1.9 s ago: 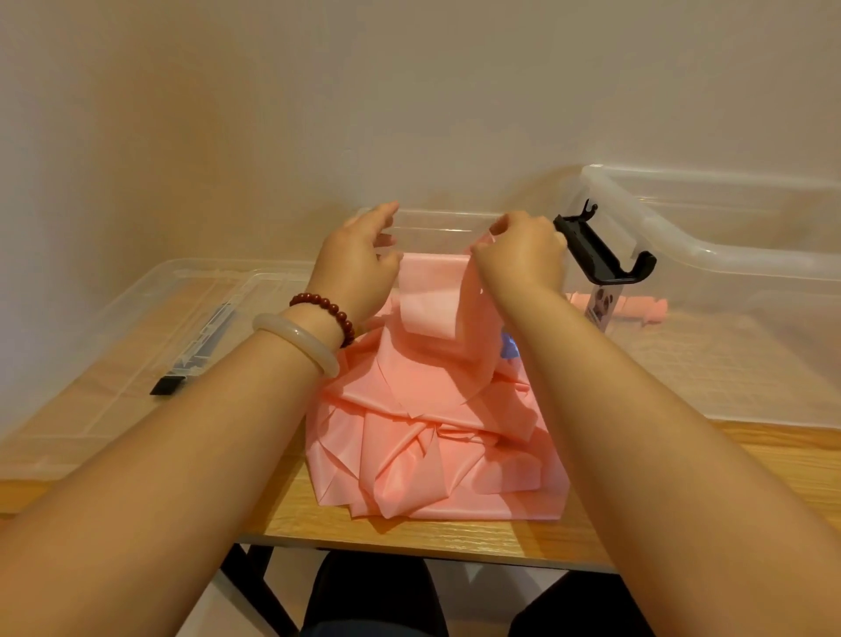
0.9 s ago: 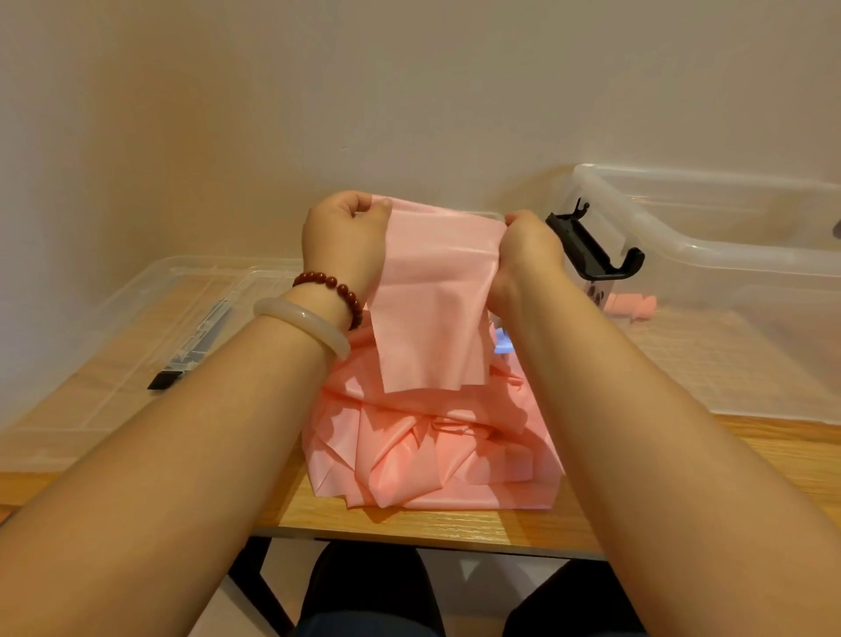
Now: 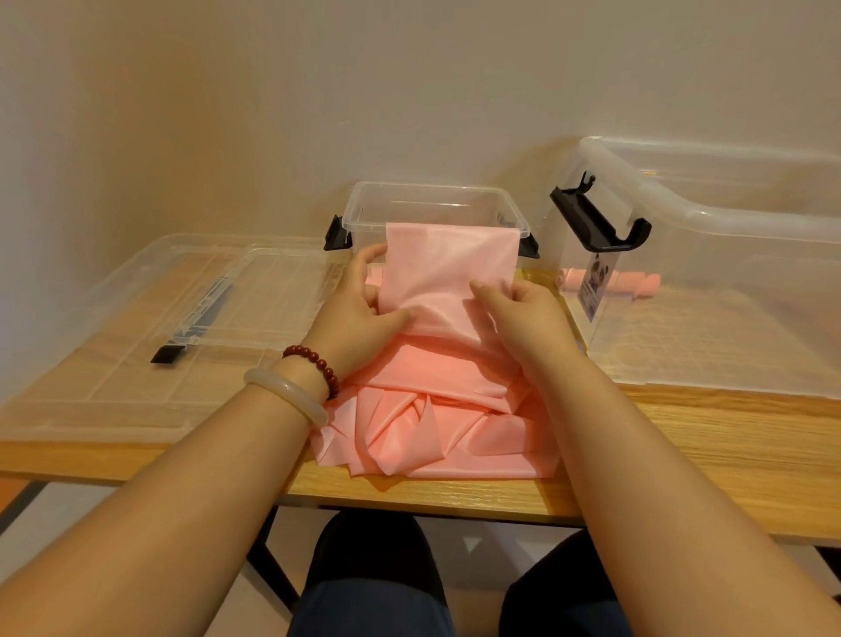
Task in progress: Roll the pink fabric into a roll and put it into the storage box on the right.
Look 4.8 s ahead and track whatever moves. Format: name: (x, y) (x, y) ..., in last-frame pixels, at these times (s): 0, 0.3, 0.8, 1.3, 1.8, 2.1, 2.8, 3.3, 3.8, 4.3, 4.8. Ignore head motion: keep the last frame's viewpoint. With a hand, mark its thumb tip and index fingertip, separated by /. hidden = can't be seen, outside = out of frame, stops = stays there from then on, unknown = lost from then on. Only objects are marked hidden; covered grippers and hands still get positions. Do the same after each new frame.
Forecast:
left hand: (415, 312)/(391, 246) (412, 283)/(385, 228) (420, 320)/(397, 249) (404, 328)/(380, 247) (420, 339)/(401, 250) (429, 343)/(433, 323) (423, 322)/(428, 289) (428, 320)/(426, 290) (419, 315)/(423, 297) (432, 322)/(435, 299) (413, 298)/(421, 296)
right hand: (470, 283)/(475, 306) (493, 279)/(491, 285) (476, 325)/(478, 289) (448, 347)/(455, 347) (482, 341)/(474, 335) (485, 335)/(477, 327) (497, 307)/(497, 312) (503, 302)/(499, 306) (517, 303)/(517, 299) (522, 329)/(504, 318) (502, 314)/(505, 316)

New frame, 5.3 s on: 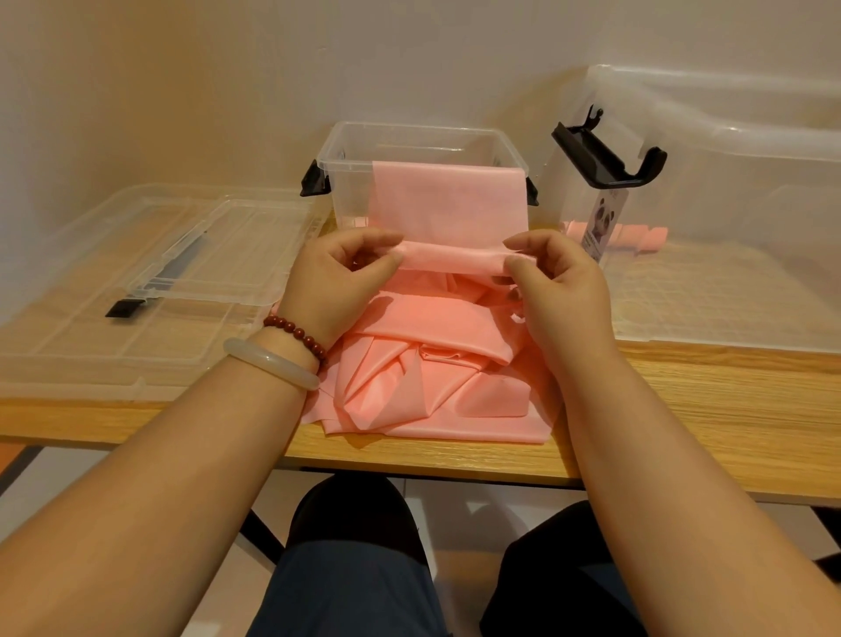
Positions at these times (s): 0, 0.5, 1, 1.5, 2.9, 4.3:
left hand: (397, 251)/(403, 234) (385, 241)/(390, 233) (389, 248)/(400, 231) (372, 238)/(388, 222) (374, 238)/(379, 234) (375, 245)/(385, 235)
right hand: (511, 256)/(502, 243) (517, 251)/(515, 239) (499, 258)/(501, 253) (505, 251)/(516, 255) (511, 241)/(508, 247) (505, 248)/(501, 243)

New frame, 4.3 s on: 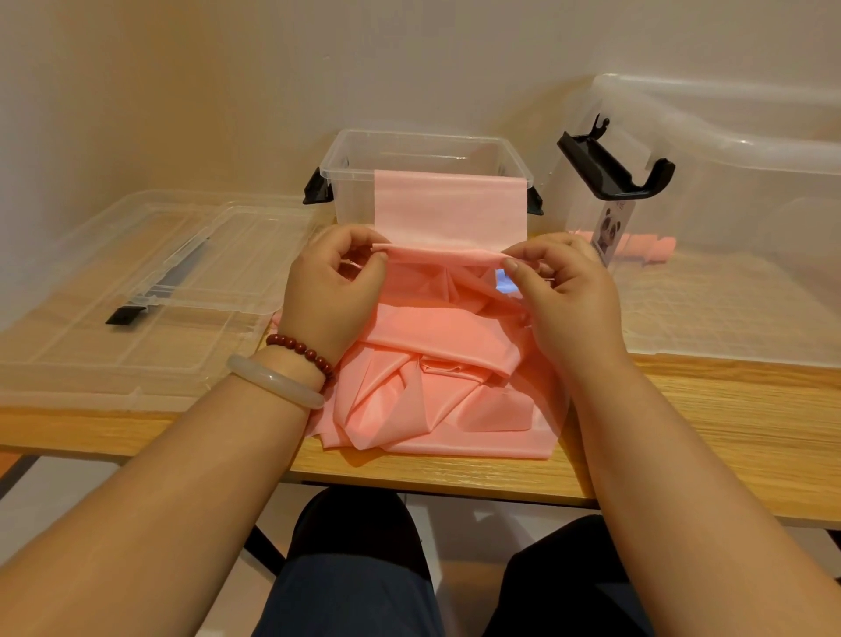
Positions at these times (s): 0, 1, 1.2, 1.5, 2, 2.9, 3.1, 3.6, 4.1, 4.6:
left hand: (378, 255)/(388, 245) (379, 246)/(381, 246) (379, 250)/(383, 239) (377, 260)/(386, 245) (376, 248)/(377, 229) (383, 247)/(381, 234) (374, 253)/(392, 236) (375, 244)/(385, 250) (374, 252)/(381, 240) (371, 244)/(378, 249)
right hand: (509, 259)/(505, 254) (514, 254)/(515, 254) (517, 251)/(524, 245) (502, 263)/(508, 242) (510, 256)/(516, 241) (513, 254)/(511, 244) (514, 252)/(504, 250) (509, 253)/(502, 248) stops

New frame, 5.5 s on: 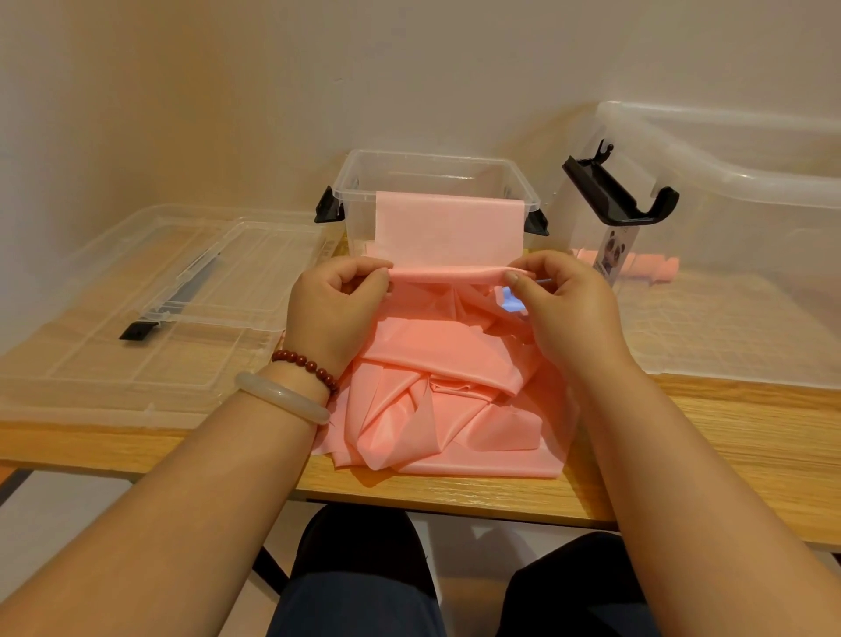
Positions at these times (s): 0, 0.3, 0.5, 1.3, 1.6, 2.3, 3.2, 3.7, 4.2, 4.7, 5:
left hand: (378, 272)/(393, 261) (382, 271)/(392, 264) (386, 272)/(393, 265) (389, 271)/(399, 267) (387, 268)/(398, 262) (398, 281)/(402, 258) (382, 269)/(388, 238) (383, 276)/(382, 239) (388, 267)/(392, 244) (386, 268)/(392, 246) (391, 270)/(396, 252)
right hand: (509, 266)/(506, 266) (516, 260)/(506, 263) (519, 261)/(505, 262) (509, 273)/(513, 262) (515, 271)/(513, 267) (514, 269)/(509, 254) (525, 266)/(519, 246) (512, 272)/(513, 243) (522, 266)/(515, 258) stops

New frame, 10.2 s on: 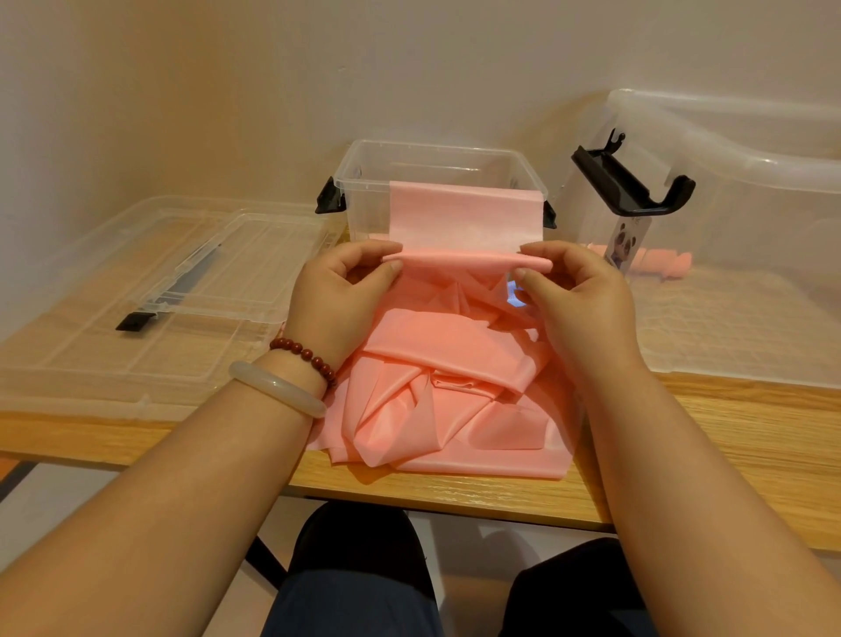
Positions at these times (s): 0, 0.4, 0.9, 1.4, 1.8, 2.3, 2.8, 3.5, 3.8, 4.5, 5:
right hand: (519, 271)/(519, 249) (530, 261)/(533, 254) (526, 263)/(522, 255) (532, 255)/(524, 256) (530, 253)/(529, 253) (531, 256)/(529, 257) (511, 267)/(520, 252) (531, 259)/(526, 255) (517, 272)/(519, 254) (524, 258)/(523, 248) (526, 258)/(522, 258)

